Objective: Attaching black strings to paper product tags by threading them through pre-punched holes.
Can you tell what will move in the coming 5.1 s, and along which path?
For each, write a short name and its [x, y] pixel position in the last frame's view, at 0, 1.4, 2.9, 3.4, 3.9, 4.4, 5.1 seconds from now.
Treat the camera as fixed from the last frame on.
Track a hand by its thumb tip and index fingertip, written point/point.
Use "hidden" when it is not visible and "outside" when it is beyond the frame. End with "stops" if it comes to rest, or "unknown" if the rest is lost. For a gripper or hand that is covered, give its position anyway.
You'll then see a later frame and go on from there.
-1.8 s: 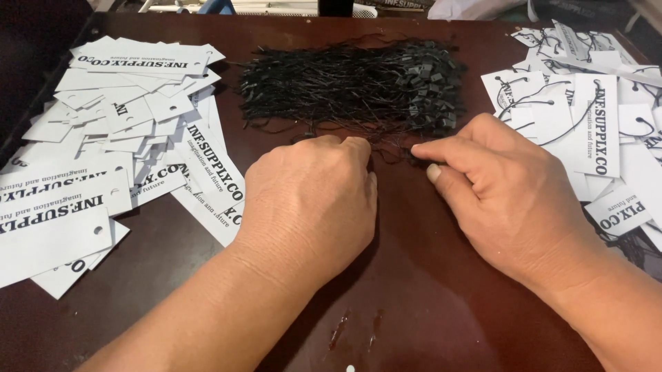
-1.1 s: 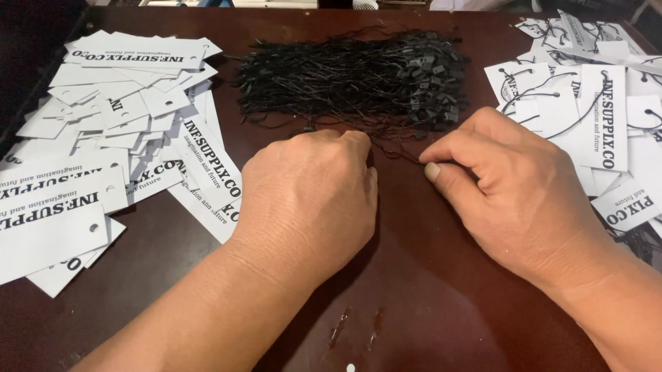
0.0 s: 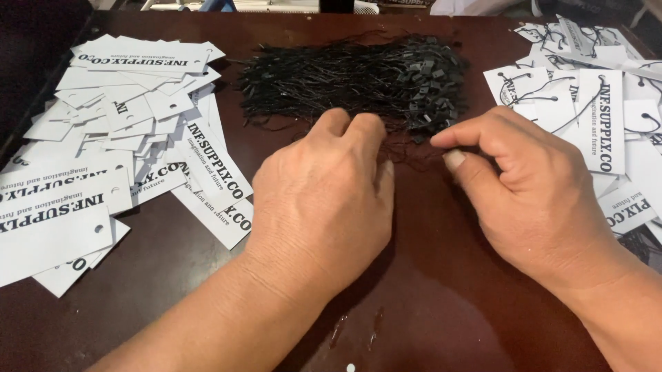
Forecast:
black string with plastic fastener: hidden hidden [437, 172] [441, 142] [404, 142] [411, 177] [403, 191]
left hand: [381, 162]/[362, 164] [348, 129]/[345, 143] [423, 158]/[414, 174] [380, 145]/[376, 151] [378, 147]/[390, 138] [399, 167]/[413, 140] [266, 93]/[242, 71]
right hand: [456, 156]/[439, 147] [490, 148]/[464, 145] [443, 170]/[434, 132] [470, 142]/[455, 142] [454, 155]/[454, 122] [411, 181]/[413, 169] [415, 182]/[419, 189]

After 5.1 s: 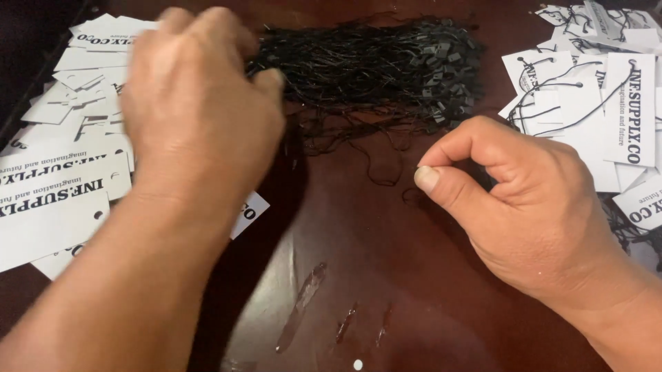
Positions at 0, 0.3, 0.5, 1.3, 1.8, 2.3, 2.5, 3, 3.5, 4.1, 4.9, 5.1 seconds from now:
white printed paper tag: [140, 37] [140, 37] [149, 39] [258, 109] [335, 160] [338, 198] [371, 191] [411, 222] [425, 217] [441, 240] [453, 205] [451, 190]
black string with plastic fastener: [416, 181] [414, 183] [416, 184] [422, 179] [433, 174] [444, 165] [436, 178] [442, 162] [437, 151] [442, 157] [423, 144] [423, 135]
left hand: [272, 75]/[247, 51] [201, 92]/[158, 78] [163, 77]/[157, 65] [283, 111]/[296, 107] [390, 173]/[393, 179] [370, 206]/[386, 205] [372, 152]/[381, 151] [423, 167]/[409, 164] [414, 179]/[435, 159] [429, 164]/[441, 166] [376, 136]/[380, 154] [377, 126]/[367, 148]
right hand: [430, 171]/[433, 179] [427, 173]/[432, 181] [427, 174]/[432, 178] [441, 164]/[441, 170] [434, 159]/[433, 162] [450, 149]/[446, 158] [438, 166]/[434, 167] [437, 160]/[440, 172] [448, 154]/[448, 161] [433, 160]/[435, 160] [448, 161]/[455, 178] [453, 152]/[463, 171]

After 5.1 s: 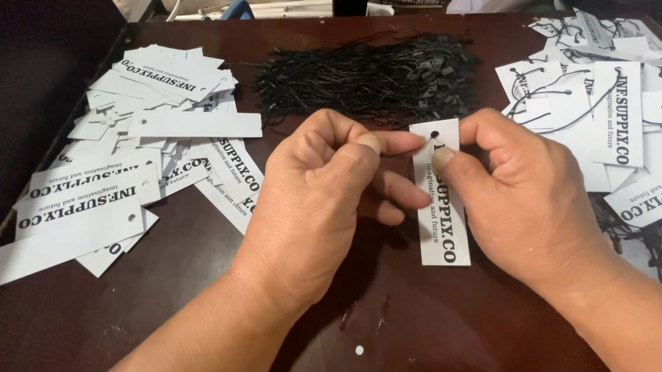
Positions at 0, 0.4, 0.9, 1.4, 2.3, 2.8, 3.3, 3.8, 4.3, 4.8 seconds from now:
white printed paper tag: [441, 192] [450, 183] [461, 174] [501, 148] [602, 125] [628, 136] stops
black string with plastic fastener: [412, 144] [405, 126] [445, 126] [489, 102] [585, 92] [617, 107] [604, 116] stops
white printed paper tag: [195, 125] [195, 125] [195, 125] [195, 125] [195, 125] [195, 125] [195, 125] [195, 125] [203, 120] [200, 108]
left hand: [370, 136]/[361, 156] [324, 110]/[314, 122] [358, 144]/[349, 161] [408, 196]/[385, 215] [419, 213]/[430, 221] [313, 124]/[320, 131] [284, 119]/[292, 105] [238, 143]/[250, 111] [218, 128]/[207, 113] [219, 116]/[183, 103]
right hand: [445, 159]/[455, 175] [456, 147]/[452, 146] [473, 138]/[489, 104] [517, 122]/[518, 105] [629, 114]/[640, 88] outside [438, 149]/[422, 141] [436, 157]/[423, 145] [444, 155]/[430, 139] [443, 156]/[435, 139]

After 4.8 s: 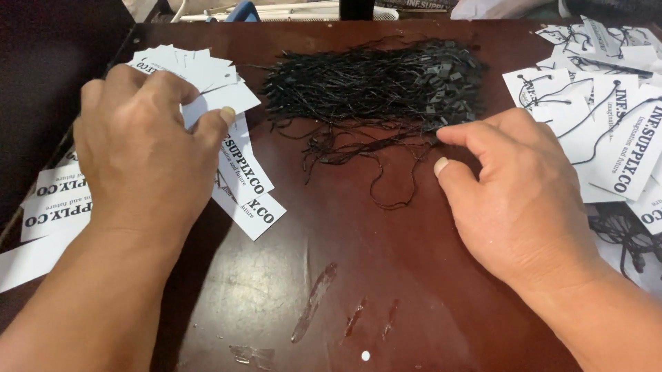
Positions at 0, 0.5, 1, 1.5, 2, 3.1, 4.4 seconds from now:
white printed paper tag: [207, 109] [216, 73] [235, 95] [241, 92] [267, 100] [306, 131] [318, 108]
black string with plastic fastener: hidden hidden hidden hidden [409, 156] [416, 156] [429, 143]
left hand: [226, 117]/[190, 103] [200, 69]/[178, 107] [225, 118]/[205, 127] [211, 128]/[211, 123] [233, 137]/[236, 130] [289, 152]/[298, 148] [291, 110]/[281, 67]
right hand: [450, 161]/[442, 144] [449, 163]/[446, 144] [443, 163]/[438, 145] [455, 161]/[439, 153] [452, 156]/[441, 160] [442, 160]/[433, 157] [450, 153]/[438, 146]

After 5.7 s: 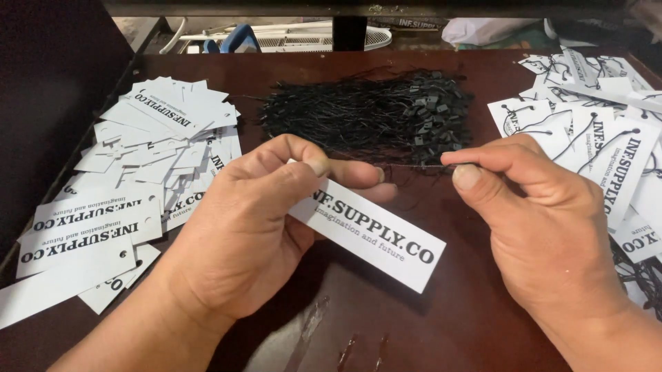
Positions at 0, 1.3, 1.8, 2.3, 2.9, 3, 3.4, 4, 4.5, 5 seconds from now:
white printed paper tag: [362, 227] [375, 314] [373, 266] [354, 238] [359, 256] [371, 270] [398, 310] [387, 318] [386, 310] [384, 306]
black string with plastic fastener: [416, 166] [434, 191] [440, 183] [420, 189] [425, 225] [423, 226] [446, 207] [434, 204] [435, 208] [446, 209]
left hand: [323, 158]/[320, 173] [420, 197]/[417, 218] [380, 161]/[389, 157] [349, 138]/[344, 119] [381, 162]/[369, 120] [400, 179]/[397, 155] [434, 204]/[441, 168] [418, 217]/[437, 172] [428, 204]/[438, 175] [437, 206]/[447, 184]
right hand: [457, 168]/[450, 158] [461, 184]/[450, 175] [515, 206]/[490, 192] [507, 222]/[472, 210] [500, 214]/[473, 205] [486, 217]/[467, 205] [456, 222]/[443, 168] [441, 209]/[440, 214] [435, 222]/[425, 215] [456, 200]/[460, 204]

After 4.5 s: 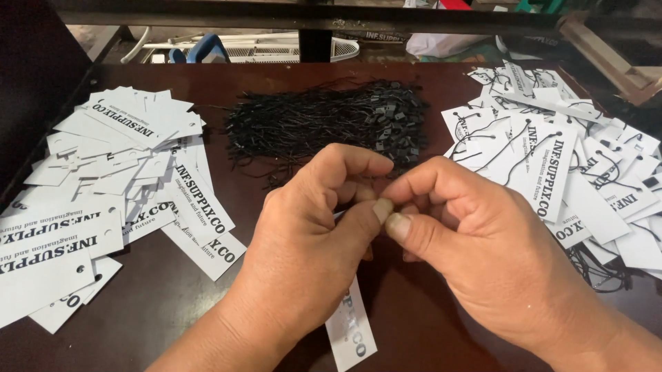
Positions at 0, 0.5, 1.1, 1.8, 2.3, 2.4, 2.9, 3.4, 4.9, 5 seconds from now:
white printed paper tag: [346, 305] [346, 302] [337, 250] [367, 194] [384, 178] [377, 186] [382, 217] [385, 221] [389, 246] [381, 236]
black string with plastic fastener: [390, 209] [400, 210] [402, 228] [399, 263] [423, 250] [418, 255] [443, 217] [436, 224] [476, 170] [475, 187]
left hand: [381, 204]/[390, 178] [390, 206]/[398, 186] [293, 140]/[303, 129] [310, 117]/[319, 107] [363, 152]/[373, 112] [365, 151]/[367, 115] [386, 164]/[384, 142] [393, 171]/[403, 157] [410, 194]/[427, 195] [394, 181]/[414, 183]
right hand: [391, 222]/[383, 215] [410, 200]/[413, 205] [436, 216]/[427, 213] [399, 240]/[395, 261] [422, 217]/[414, 240] [419, 220]/[411, 248] [462, 203]/[455, 197] [437, 227]/[443, 218] [511, 156]/[500, 140] [496, 174]/[498, 162]

